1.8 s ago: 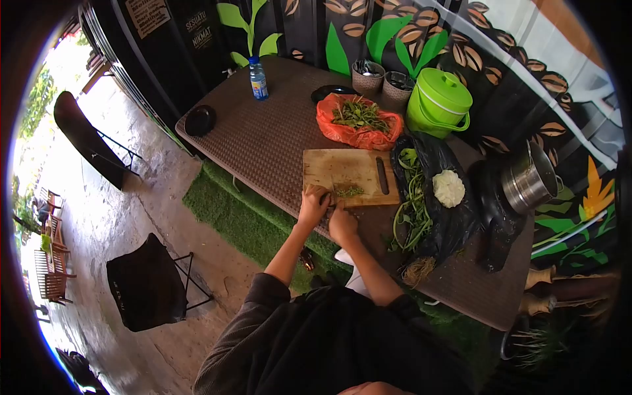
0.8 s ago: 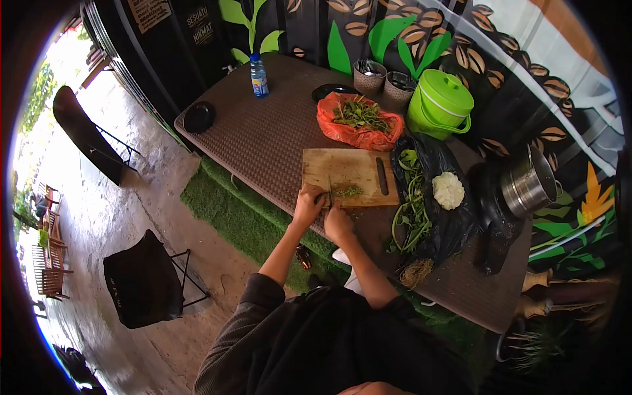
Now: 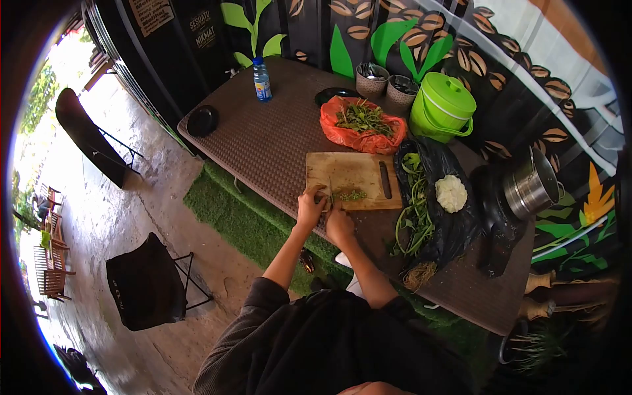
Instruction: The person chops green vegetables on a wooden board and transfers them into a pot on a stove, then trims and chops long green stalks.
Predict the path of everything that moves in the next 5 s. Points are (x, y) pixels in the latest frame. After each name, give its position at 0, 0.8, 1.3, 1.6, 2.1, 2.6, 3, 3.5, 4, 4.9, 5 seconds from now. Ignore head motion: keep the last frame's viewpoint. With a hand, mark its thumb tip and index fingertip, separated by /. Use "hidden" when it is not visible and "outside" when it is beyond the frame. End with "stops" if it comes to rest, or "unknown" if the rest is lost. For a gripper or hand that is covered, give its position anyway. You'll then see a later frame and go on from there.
left hand: (325, 197)/(324, 185) (323, 198)/(323, 189) (320, 197)/(320, 190) (319, 197)/(320, 188) (319, 197)/(317, 188) (318, 201)/(316, 192) (319, 201)/(315, 191) (317, 201)/(315, 196) (315, 200)/(313, 193) (326, 198)/(322, 191) (325, 200)/(322, 193)

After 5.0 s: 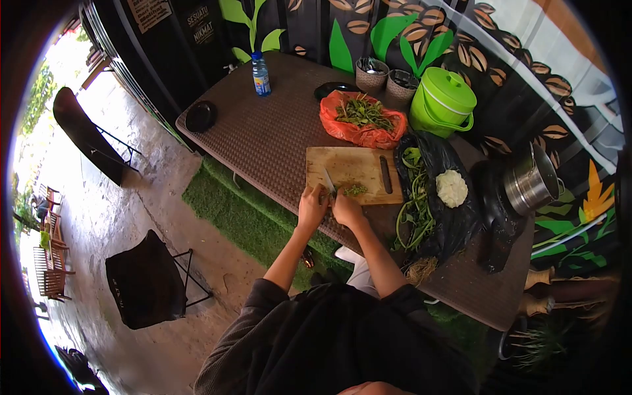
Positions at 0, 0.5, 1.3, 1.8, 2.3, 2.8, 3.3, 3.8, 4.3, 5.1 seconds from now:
kitchen knife with black handle: (331, 184) (329, 189) (326, 189) (325, 184) (326, 185) (323, 191) (321, 188) (321, 189) (319, 196) (335, 185)
left hand: (326, 195)/(322, 188) (322, 189)/(319, 184) (320, 189)/(318, 182) (320, 194)/(318, 182) (319, 194)/(317, 184) (314, 193)/(313, 185) (317, 193)/(314, 187) (314, 194)/(311, 187) (312, 194)/(309, 188) (320, 191)/(320, 184)
right hand: (332, 198)/(341, 191) (328, 204)/(339, 194) (324, 203)/(335, 198) (323, 202)/(334, 194) (324, 199)/(331, 195) (321, 211)/(330, 205) (323, 202)/(331, 198) (323, 205)/(331, 195) (318, 209)/(326, 205) (333, 197)/(338, 196)

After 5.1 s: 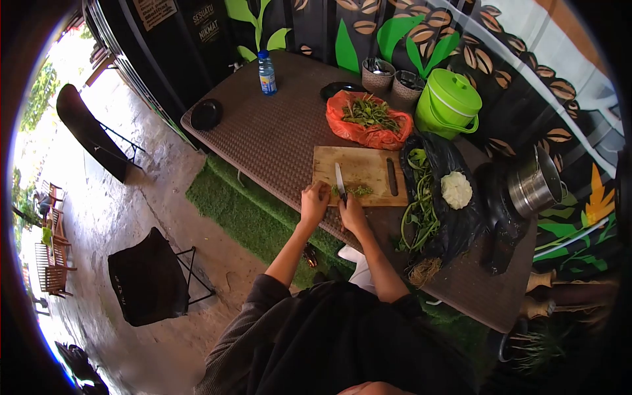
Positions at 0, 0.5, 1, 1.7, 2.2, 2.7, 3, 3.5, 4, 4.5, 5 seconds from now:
kitchen knife with black handle: (341, 185) (342, 190) (336, 198) (335, 201) (331, 200) (368, 180) (384, 155) (382, 146) (389, 177) (374, 197) (346, 192)
left hand: (326, 191)/(326, 184) (322, 178)/(318, 171) (321, 176)/(319, 172) (321, 178)/(319, 174) (320, 177)/(318, 173) (337, 155)/(335, 151) (366, 136)/(373, 138) (364, 128)/(372, 126) (357, 146)/(358, 145) (341, 197)/(337, 181) (342, 193)/(345, 178)
right hand: (339, 197)/(343, 196) (345, 197)/(343, 202) (340, 203)/(335, 213) (337, 208)/(333, 220) (334, 205)/(330, 216) (376, 182)/(365, 191) (392, 155)/(384, 166) (388, 144)/(381, 155) (392, 184)/(383, 191) (375, 207)/(375, 210) (352, 199)/(349, 212)

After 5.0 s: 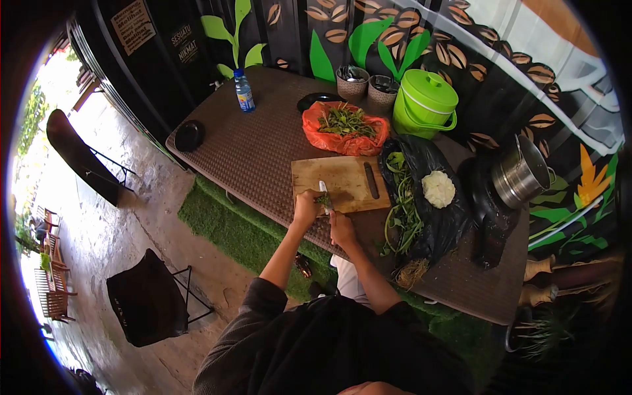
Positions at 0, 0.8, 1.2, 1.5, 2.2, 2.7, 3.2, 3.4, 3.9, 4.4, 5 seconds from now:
kitchen knife with black handle: (326, 201) (403, 160) (532, 174) (544, 181) (554, 201) (546, 193) (554, 195) (550, 193) (551, 193) (548, 180) (433, 187)
pile of chopped green stems: (322, 199) (398, 138) (532, 155) (545, 167) (539, 175) (539, 175) (539, 175) (539, 175) (539, 175) (539, 175) hidden
left hand: (322, 203)/(323, 188) (392, 140)/(396, 127) (527, 157)/(530, 145) (541, 170)/(544, 161) (536, 158)/(539, 156) (542, 169)/(540, 166) (546, 168)/(542, 162) (543, 165)/(540, 161) (540, 160)/(543, 156) (536, 156)/(538, 153) (385, 161)/(382, 157)
right hand: (332, 208)/(331, 221) (411, 148)/(401, 165) (539, 168)/(528, 176) (549, 178)/(542, 187) (557, 212)/(558, 216) (550, 201)/(540, 208) (560, 202)/(551, 214) (555, 202)/(547, 213) (559, 196)/(555, 210) (553, 187)/(551, 200) (444, 201)/(439, 206)

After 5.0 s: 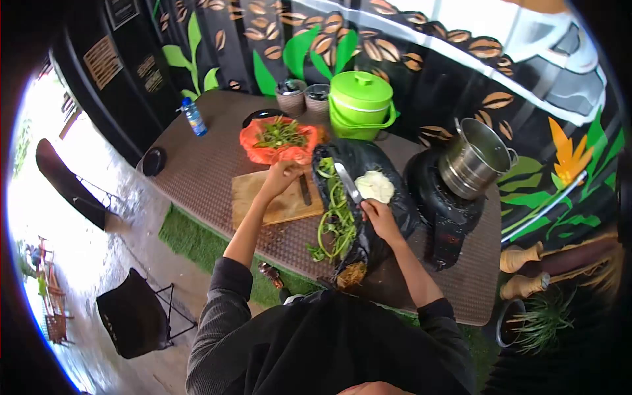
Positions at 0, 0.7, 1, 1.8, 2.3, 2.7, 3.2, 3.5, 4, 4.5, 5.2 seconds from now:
kitchen knife with black handle: (352, 188) (290, 213) (274, 211) (254, 213) (253, 215) (267, 205) (394, 175) (496, 162) (492, 165) (470, 199) (380, 219)
left hand: (300, 168)/(299, 165) (245, 202)/(244, 195) (247, 205)/(248, 196) (246, 206)/(246, 199) (237, 201)/(237, 194) (246, 204)/(247, 199) (326, 183)/(325, 179) (395, 190)/(396, 187) (402, 192)/(401, 189) (353, 193)/(351, 188) (336, 209)/(333, 203)
right hand: (364, 200)/(361, 206) (295, 223)/(299, 220) (278, 221)/(282, 219) (260, 219)/(263, 219) (261, 220)/(261, 221) (275, 209)/(275, 212) (408, 187)/(405, 185) (502, 176)/(500, 173) (495, 186)/(499, 175) (473, 210)/(477, 204) (389, 228)/(392, 222)

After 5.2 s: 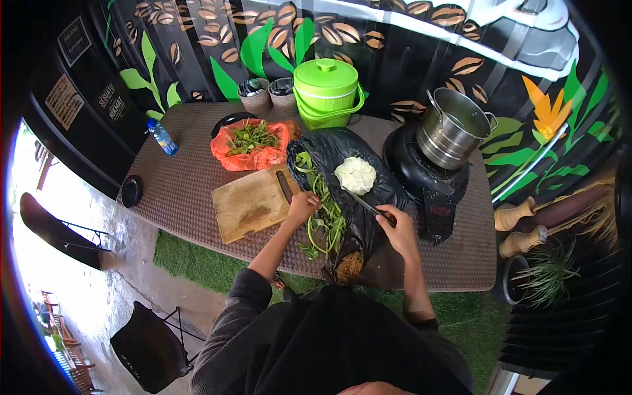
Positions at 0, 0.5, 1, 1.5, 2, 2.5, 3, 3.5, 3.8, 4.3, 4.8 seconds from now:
kitchen knife with black handle: (367, 206) (345, 219) (344, 226) (343, 217) (339, 217) (290, 214) (272, 232) (276, 227) (274, 232) (274, 230) (278, 225)
long green stalk: (318, 184) (318, 184) (316, 187) (303, 192) (278, 188) (231, 208) (225, 215) stops
left hand: (321, 203)/(317, 198) (318, 197)/(320, 199) (317, 183)/(313, 182) (307, 184)/(305, 188) (279, 179)/(281, 180) (236, 206)/(236, 207) (232, 215)/(233, 216) stops
right hand: (378, 214)/(380, 207) (349, 223)/(351, 216) (348, 229)/(350, 221) (346, 223)/(350, 215) (345, 222)/(347, 214) (298, 226)/(301, 218) (276, 241)/(280, 232) (280, 236)/(283, 226) (278, 238)/(280, 230) (278, 237)/(280, 227) (281, 233)/(284, 225)

